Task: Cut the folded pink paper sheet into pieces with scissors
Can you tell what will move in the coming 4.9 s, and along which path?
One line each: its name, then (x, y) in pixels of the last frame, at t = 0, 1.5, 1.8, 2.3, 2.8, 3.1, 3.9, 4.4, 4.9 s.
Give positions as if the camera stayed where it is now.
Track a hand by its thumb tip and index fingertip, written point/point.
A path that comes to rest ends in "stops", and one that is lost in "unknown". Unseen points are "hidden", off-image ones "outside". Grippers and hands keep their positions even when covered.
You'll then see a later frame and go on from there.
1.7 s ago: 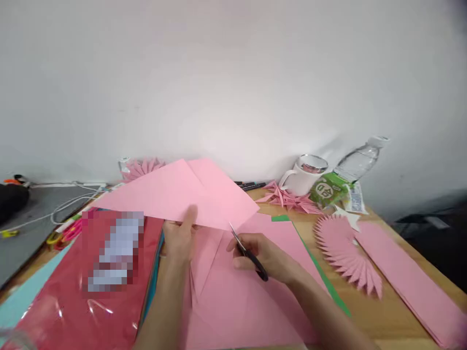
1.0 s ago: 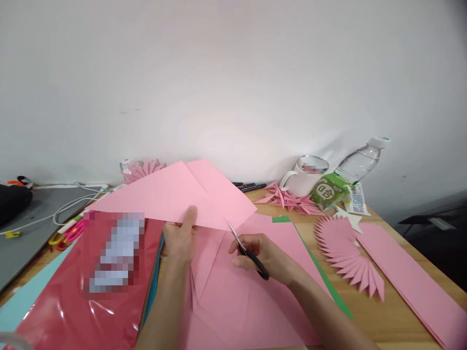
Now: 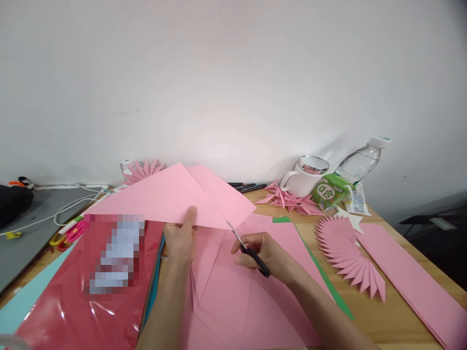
folded pink paper sheet: (185, 196) (185, 197) (186, 198) (189, 199) (184, 198) (186, 195) (194, 194) (199, 194) (199, 194)
left hand: (197, 208)/(187, 197) (197, 208)/(187, 199) (197, 208)/(186, 198) (200, 208)/(189, 197) (195, 208)/(186, 199) (205, 212)/(193, 198) (208, 213)/(198, 208) stops
right hand: (232, 259)/(234, 257) (231, 262)/(234, 259) (232, 259)/(234, 259) (237, 277)/(232, 245) (235, 261)/(227, 243) (233, 261)/(227, 243) (232, 256)/(229, 243) (228, 256)/(230, 245) (230, 255)/(230, 247)

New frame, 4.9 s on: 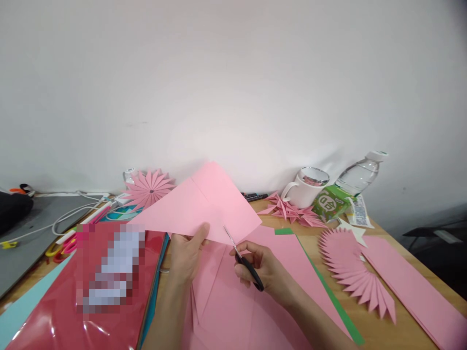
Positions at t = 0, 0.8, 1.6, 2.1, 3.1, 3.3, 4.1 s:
folded pink paper sheet: (201, 205) (201, 205) (202, 206) (203, 205) (203, 205) (203, 206) (212, 209)
left hand: (209, 224)/(201, 221) (209, 224)/(201, 224) (211, 227)/(206, 222) (210, 227)/(206, 224) (210, 227)/(205, 218) (210, 227)/(205, 216) (208, 226)/(201, 210)
right hand: (233, 270)/(233, 261) (232, 267)/(233, 261) (230, 270)/(236, 262) (231, 272)/(236, 261) (231, 276)/(238, 264) (231, 272)/(238, 263) (238, 280)/(238, 264)

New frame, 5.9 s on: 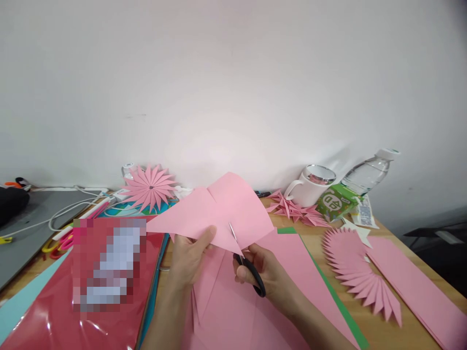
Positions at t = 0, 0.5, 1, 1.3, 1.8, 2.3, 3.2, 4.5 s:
left hand: (215, 225)/(210, 222) (214, 226)/(209, 223) (213, 227)/(208, 225) (213, 226)/(210, 220) (213, 224)/(204, 204) (217, 226)/(211, 210) (217, 226)/(214, 214) (218, 226)/(211, 211)
right hand: (232, 273)/(239, 265) (232, 268)/(238, 266) (229, 268)/(239, 266) (230, 271)/(241, 267) (228, 277)/(241, 275) (231, 274)/(239, 262) (231, 274)/(244, 268) (236, 269)/(251, 271)

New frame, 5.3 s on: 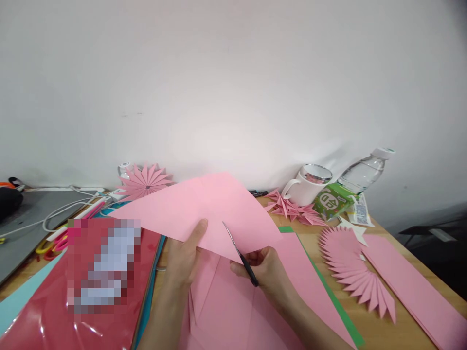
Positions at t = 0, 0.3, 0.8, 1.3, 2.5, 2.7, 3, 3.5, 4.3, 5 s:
folded pink paper sheet: (204, 211) (203, 205) (205, 207) (206, 209) (207, 209) (207, 209) (208, 210) (208, 210) (210, 210) (213, 208)
right hand: (228, 269)/(238, 268) (230, 278)/(227, 252) (231, 264)/(228, 238) (231, 262)/(231, 239) (233, 267)/(240, 263) (233, 267)/(240, 265) (232, 265)/(238, 258) (236, 263)/(239, 257) (229, 260)/(231, 233) (231, 259)/(232, 228)

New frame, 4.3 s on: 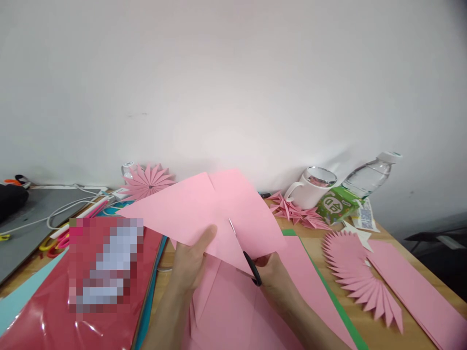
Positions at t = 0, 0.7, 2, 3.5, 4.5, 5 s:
folded pink paper sheet: (212, 211) (216, 209) (202, 203) (210, 208) stops
black-handled scissors: (245, 253) (244, 253) (246, 263) (253, 257) (252, 253) (251, 252)
right hand: (231, 262)/(233, 234) (234, 261)/(235, 230) (248, 283)/(225, 264) (236, 273)/(230, 245) (236, 268)/(229, 241) (234, 266)/(228, 243)

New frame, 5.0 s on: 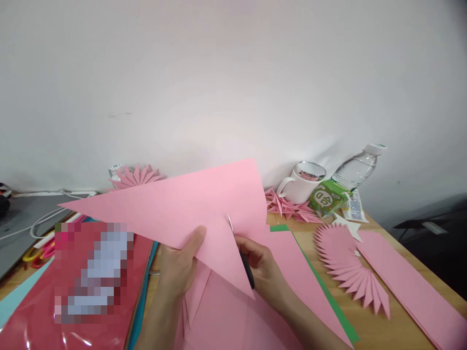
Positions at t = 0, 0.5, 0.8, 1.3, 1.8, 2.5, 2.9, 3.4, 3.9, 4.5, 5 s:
folded pink paper sheet: (196, 208) (196, 208) (196, 208) (196, 209) (197, 210) (199, 212) (205, 215) stops

